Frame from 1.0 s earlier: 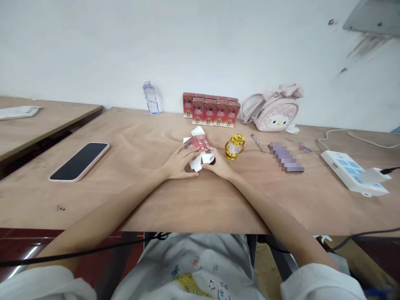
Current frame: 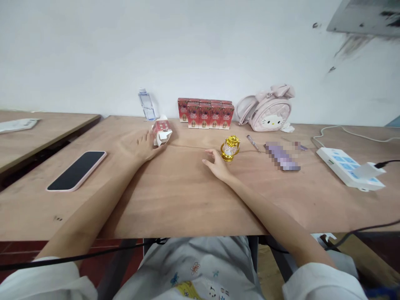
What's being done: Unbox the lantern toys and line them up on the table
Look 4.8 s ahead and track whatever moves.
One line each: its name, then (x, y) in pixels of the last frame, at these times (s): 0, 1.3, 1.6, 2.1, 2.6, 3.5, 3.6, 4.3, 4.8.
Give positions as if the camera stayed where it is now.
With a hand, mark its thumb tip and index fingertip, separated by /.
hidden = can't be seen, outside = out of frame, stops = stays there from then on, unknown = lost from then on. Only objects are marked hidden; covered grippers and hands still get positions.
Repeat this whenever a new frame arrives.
opened red cardboard box: (161, 132) (130, 129) stops
gold toy lantern: (230, 149) (230, 147) (215, 152) (199, 154) (194, 153) (193, 154) (193, 154) (193, 160) (195, 162)
left hand: (164, 145)/(155, 131) (170, 145)/(161, 133) (196, 170)/(193, 152) (192, 162)/(191, 156) (184, 153)/(183, 144) (192, 161)/(188, 154) (191, 159)/(187, 152) (189, 158)/(186, 158) (188, 159)/(188, 161)
right hand: (204, 160)/(205, 152) (219, 151)/(220, 139) (211, 152)/(221, 138) (215, 148)/(215, 150) (207, 151)/(207, 159) (204, 155)/(202, 161) (206, 153)/(204, 159) (212, 149)/(215, 157) (212, 150)/(215, 158)

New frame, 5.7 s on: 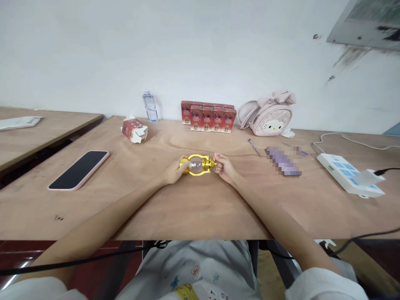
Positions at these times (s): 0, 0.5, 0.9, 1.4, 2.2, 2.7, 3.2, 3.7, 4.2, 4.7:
gold toy lantern: (197, 165) (197, 164) (197, 165) (183, 149) (163, 141) (182, 160) (186, 164) (171, 152) (169, 152) (172, 154)
thin gold wire handle: hidden hidden (211, 168) (209, 162) (181, 150) hidden hidden hidden hidden hidden
small white pull tab: hidden hidden hidden hidden hidden hidden (189, 166) (193, 158) (188, 151) hidden
white battery cover: hidden hidden hidden hidden hidden (184, 161) (187, 167) (177, 153) (175, 152) (178, 156)
left hand: (189, 161)/(190, 163) (188, 160)/(191, 163) (188, 160)/(191, 163) (173, 146)/(181, 154) (152, 140)/(169, 148) (190, 163)/(182, 152) (191, 165)/(189, 157) (179, 154)/(178, 148) (175, 155)/(175, 147) (179, 157)/(178, 149)
right hand: (213, 153)/(215, 161) (212, 153)/(216, 162) (211, 153)/(216, 162) (219, 151)/(218, 158) (184, 159)/(184, 153) (193, 169)/(191, 153) (191, 166)/(189, 165) (194, 159)/(192, 160) (189, 149)/(187, 147) (178, 158)/(182, 157)

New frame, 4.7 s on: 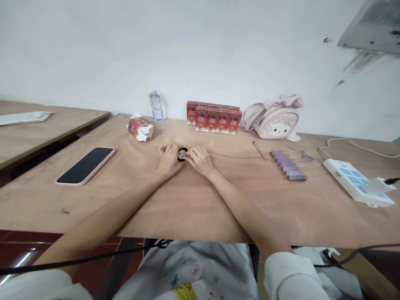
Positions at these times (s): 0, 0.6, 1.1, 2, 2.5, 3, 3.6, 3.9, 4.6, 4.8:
gold toy lantern: (177, 153) (176, 154) (176, 153) (177, 154) (179, 155) (182, 157) (184, 162) (185, 160) (190, 167) (190, 167)
slim silver screwdriver: (259, 149) (259, 149) (259, 149) (259, 149) (259, 149) (257, 147) (243, 153) (235, 164) (225, 179) (224, 180)
white battery cover: (182, 155) hidden hidden hidden (185, 156) (188, 159) (189, 164) (190, 161) (194, 170) (194, 170)
left hand: (183, 156)/(183, 149) (181, 158)/(183, 149) (180, 157)/(182, 148) (180, 158)/(184, 151) (185, 158)/(186, 150) (189, 161)/(188, 148) (192, 164)/(194, 154) (190, 169)/(194, 152) (196, 167)/(195, 162) (197, 167)/(196, 162)
right hand: (183, 157)/(186, 156) (183, 158)/(184, 158) (183, 159)/(181, 158) (182, 159)/(183, 159) (213, 142)/(213, 139) (258, 149)/(257, 150) (240, 151)/(240, 150) (225, 156)/(228, 158) (212, 168)/(209, 173) (209, 169)/(207, 173)

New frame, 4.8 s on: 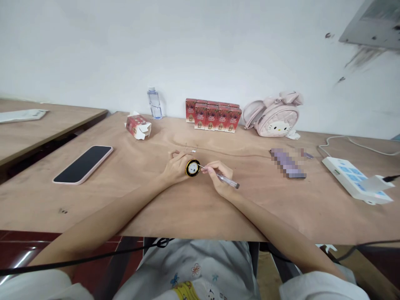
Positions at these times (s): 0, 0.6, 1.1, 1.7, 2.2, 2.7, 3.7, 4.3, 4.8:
slim silver screwdriver: (223, 178) (220, 179) (223, 176) (224, 174) (224, 173) (224, 172) (220, 178) (187, 235) (166, 237)
white battery cover: (193, 168) (193, 168) (195, 169) (196, 171) (197, 172) (196, 172) (150, 217) stops
right hand: (208, 167)/(206, 172) (201, 171)/(203, 170) (203, 167)/(205, 171) (202, 167)/(206, 173) (201, 167)/(207, 175) (202, 167)/(207, 174) (197, 171)/(203, 176) (175, 207)/(164, 207) (152, 221)/(154, 213)

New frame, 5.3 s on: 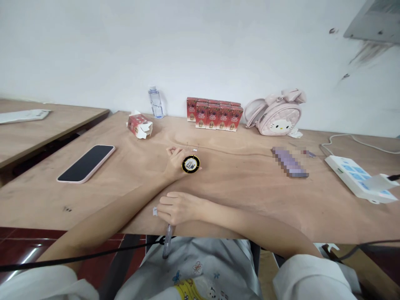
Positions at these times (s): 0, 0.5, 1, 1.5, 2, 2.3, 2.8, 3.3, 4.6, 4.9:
gold toy lantern: (189, 163) (188, 163) (180, 152) (184, 154) (186, 157) (189, 157) (181, 145) (183, 136) stops
slim silver screwdriver: (169, 238) (197, 215) (207, 158) (207, 158) (254, 151) stops
white battery cover: (155, 212) (189, 195) (204, 148) (191, 149) stops
left hand: (200, 168)/(194, 154) (200, 169)/(192, 154) (192, 152)/(182, 145) (192, 155)/(184, 148) (194, 159)/(192, 151) (195, 159)/(195, 153) (188, 145)/(188, 141) (191, 137)/(192, 134) stops
right hand: (156, 214)/(164, 215) (192, 195)/(200, 198) (209, 148)/(208, 151) (208, 147)/(203, 145) (254, 156)/(261, 153) (219, 157)/(221, 155) (186, 147)/(187, 147) (187, 137)/(191, 139) (190, 142)/(192, 142) (190, 142)/(191, 141)

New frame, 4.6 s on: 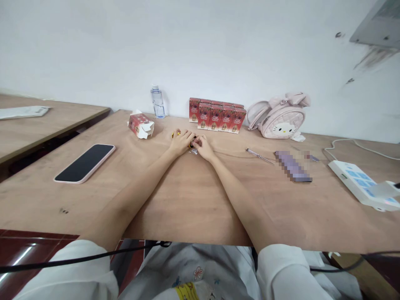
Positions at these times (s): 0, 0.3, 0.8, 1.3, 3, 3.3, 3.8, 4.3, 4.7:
gold toy lantern: (186, 140) (186, 139) (186, 139) (185, 136) (189, 133) stops
right hand: (191, 143)/(194, 143) (192, 143)/(193, 142) (193, 143)/(193, 143) (196, 147)/(193, 147) (195, 145)/(194, 137) (197, 145)/(195, 140) (194, 148)/(194, 146) (193, 158)/(194, 159) (193, 159)/(194, 159)

